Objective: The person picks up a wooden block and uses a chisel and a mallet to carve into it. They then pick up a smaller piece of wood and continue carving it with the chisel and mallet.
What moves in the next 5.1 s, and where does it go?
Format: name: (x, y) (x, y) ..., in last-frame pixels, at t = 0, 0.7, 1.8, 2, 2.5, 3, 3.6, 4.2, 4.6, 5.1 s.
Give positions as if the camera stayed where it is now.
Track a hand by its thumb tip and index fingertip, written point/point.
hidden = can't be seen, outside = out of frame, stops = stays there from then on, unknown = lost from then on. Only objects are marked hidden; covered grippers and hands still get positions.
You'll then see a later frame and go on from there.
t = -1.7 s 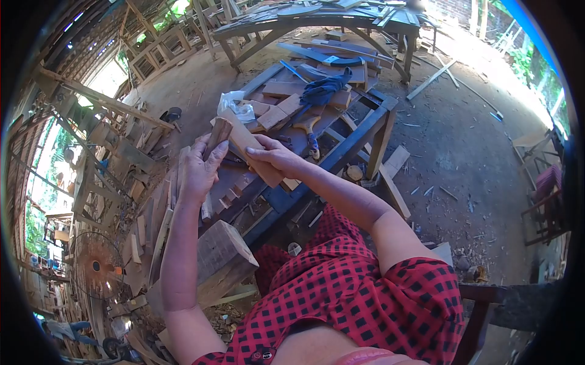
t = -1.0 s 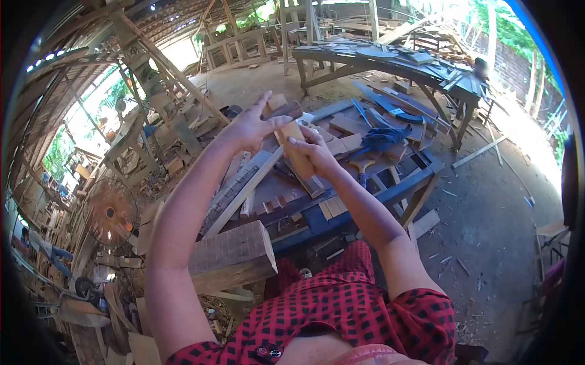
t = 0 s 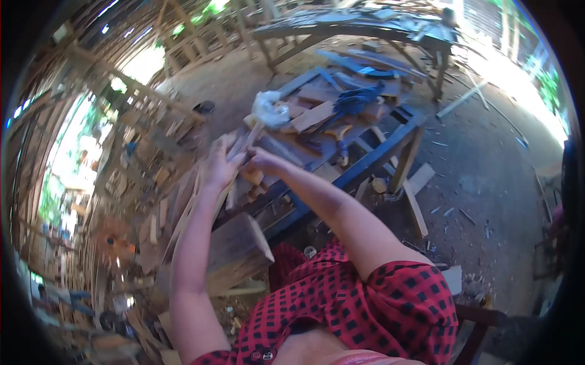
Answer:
small dark wooden block: (235, 149) (232, 149) (231, 156) (229, 157) hidden hidden hidden (238, 161) (242, 158) (247, 153)
left hand: (242, 155)/(227, 138) (244, 154)/(231, 138) (249, 159)/(238, 149) (245, 162)/(230, 146) (248, 163)/(237, 145) (247, 159)/(238, 151) (252, 163)/(243, 155) (245, 165)/(238, 148) (247, 163)/(241, 145) (248, 161)/(242, 139)
right hand: (241, 170)/(234, 156) (259, 162)/(231, 142) (226, 150)/(220, 139) (225, 153)/(218, 141) (221, 149)/(217, 123) (222, 158)/(222, 143) (227, 155)/(229, 144) (234, 150)/(232, 141) (241, 143)/(237, 138) (249, 137)/(243, 132)

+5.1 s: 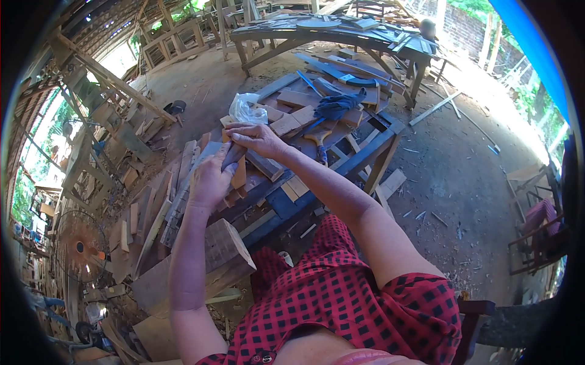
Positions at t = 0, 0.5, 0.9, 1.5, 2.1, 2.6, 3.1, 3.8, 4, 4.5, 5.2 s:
light brown wooden block: (237, 168) (242, 167) (240, 169) (240, 169) (237, 171) (234, 173) (228, 174) (228, 175) (229, 175) (220, 190) (217, 195)
small dark wooden block: (231, 155) (236, 154) (235, 154) (234, 157) (230, 158) (233, 153) (218, 158) (216, 159) (217, 158) hidden hidden
left hand: (232, 164)/(227, 141) (235, 163)/(230, 140) (235, 162)/(230, 140) (236, 163)/(225, 141) (236, 163)/(223, 142) (236, 162)/(218, 140) (224, 166)/(210, 150) (221, 170)/(209, 155) (221, 170)/(210, 156) (219, 166)/(209, 163) (214, 174)/(209, 167)
right hand: (234, 138)/(227, 133) (238, 136)/(230, 134) (238, 140)/(230, 134) (235, 142)/(228, 137) (232, 143)/(225, 139) (235, 135)/(221, 137) (222, 142)/(210, 129) (221, 143)/(207, 131) (225, 141)/(213, 127) (279, 189)/(282, 188) (260, 235)/(263, 228)

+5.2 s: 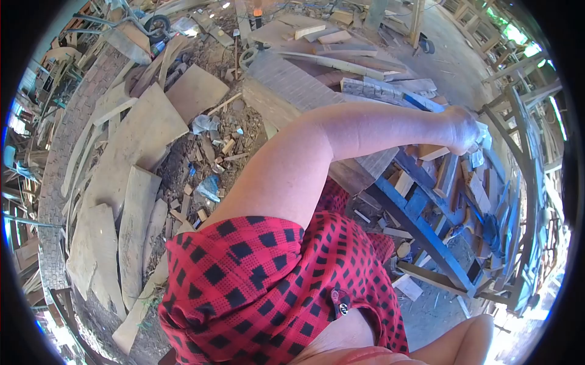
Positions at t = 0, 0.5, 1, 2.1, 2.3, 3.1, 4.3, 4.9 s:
light brown wooden block: (436, 151) (438, 151) (439, 150) (443, 147) (442, 147) (446, 153) (468, 171) (452, 158)
left hand: (459, 148)/(460, 138) (462, 149)/(462, 135) (461, 147)/(461, 136) (462, 138)/(464, 122) (463, 140)/(464, 122) (461, 149)/(476, 129) (461, 152)/(477, 135) (452, 141)/(467, 126)
right hand: (429, 220)/(433, 219) (447, 226)/(450, 222) (461, 257)/(465, 249) (440, 142)/(466, 139) (447, 131)/(466, 129) (450, 138)/(467, 142) (474, 182)/(473, 179) (500, 313)/(520, 298)

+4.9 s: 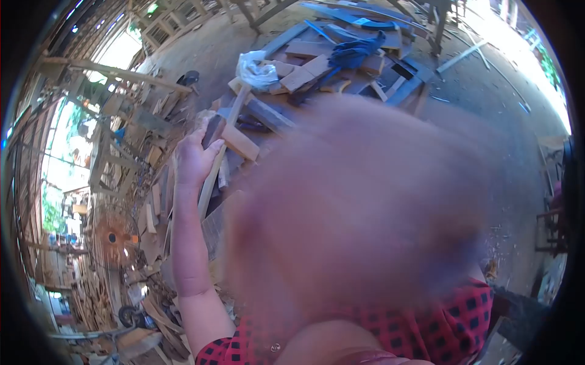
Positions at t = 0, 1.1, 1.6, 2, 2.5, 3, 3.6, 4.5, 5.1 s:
small dark wooden block: (212, 131) (213, 132) (213, 133) (214, 133) (213, 133) (214, 133) (215, 133) (214, 134) (207, 118)
left hand: (218, 145)/(204, 123) (220, 142)/(205, 119) (221, 143)/(205, 118) (220, 143)/(205, 118) (221, 143)/(205, 119) (222, 144)/(207, 119) (220, 145)/(204, 120) (222, 145)/(204, 119) (213, 130)/(201, 108)
right hand: (318, 242)/(286, 186) (249, 161)/(251, 137) unknown

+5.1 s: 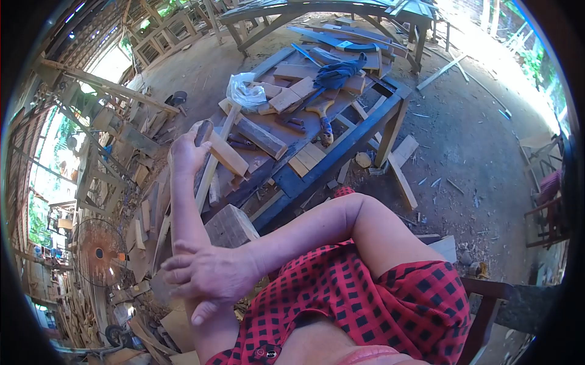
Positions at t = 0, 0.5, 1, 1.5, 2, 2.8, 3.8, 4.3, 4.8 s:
light brown wooden block: (227, 153) (227, 157) (227, 158) (227, 159) (227, 176) (230, 148) (273, 145) stops
small dark wooden block: (203, 133) (203, 135) (205, 138) (207, 139) (203, 142) (197, 147) (134, 189) (162, 216) (173, 218)
left hand: (208, 145)/(198, 123) (211, 146)/(199, 130) (214, 148)/(199, 131) (216, 150)/(200, 131) (214, 149)/(206, 141) (204, 163)/(195, 155) (139, 177)/(140, 177) (156, 206)/(167, 205) (167, 213)/(179, 208)
right hand: (198, 319)/(181, 291) (221, 364)/(215, 344) (225, 362)/(213, 353) outside/(215, 352) (233, 233)/(223, 226) (239, 168)/(234, 154) (282, 160)/(283, 155) stops

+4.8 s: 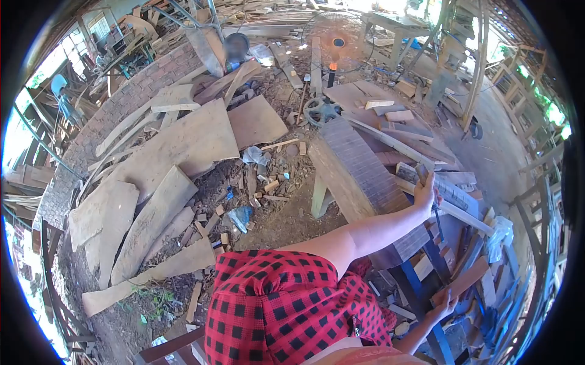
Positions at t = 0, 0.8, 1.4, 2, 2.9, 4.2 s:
small dark wooden block: (423, 174) (431, 181) (432, 184) (439, 196) (438, 200) (504, 317)
thin dark metal chisel: (436, 215) (442, 214) (446, 218) (443, 226) (440, 229) (483, 342)
left hand: (431, 171)/(431, 182) (436, 174)/(439, 184) (437, 178)/(443, 194) (441, 181)/(445, 196) (443, 182)/(443, 195) (458, 356)/(498, 353)

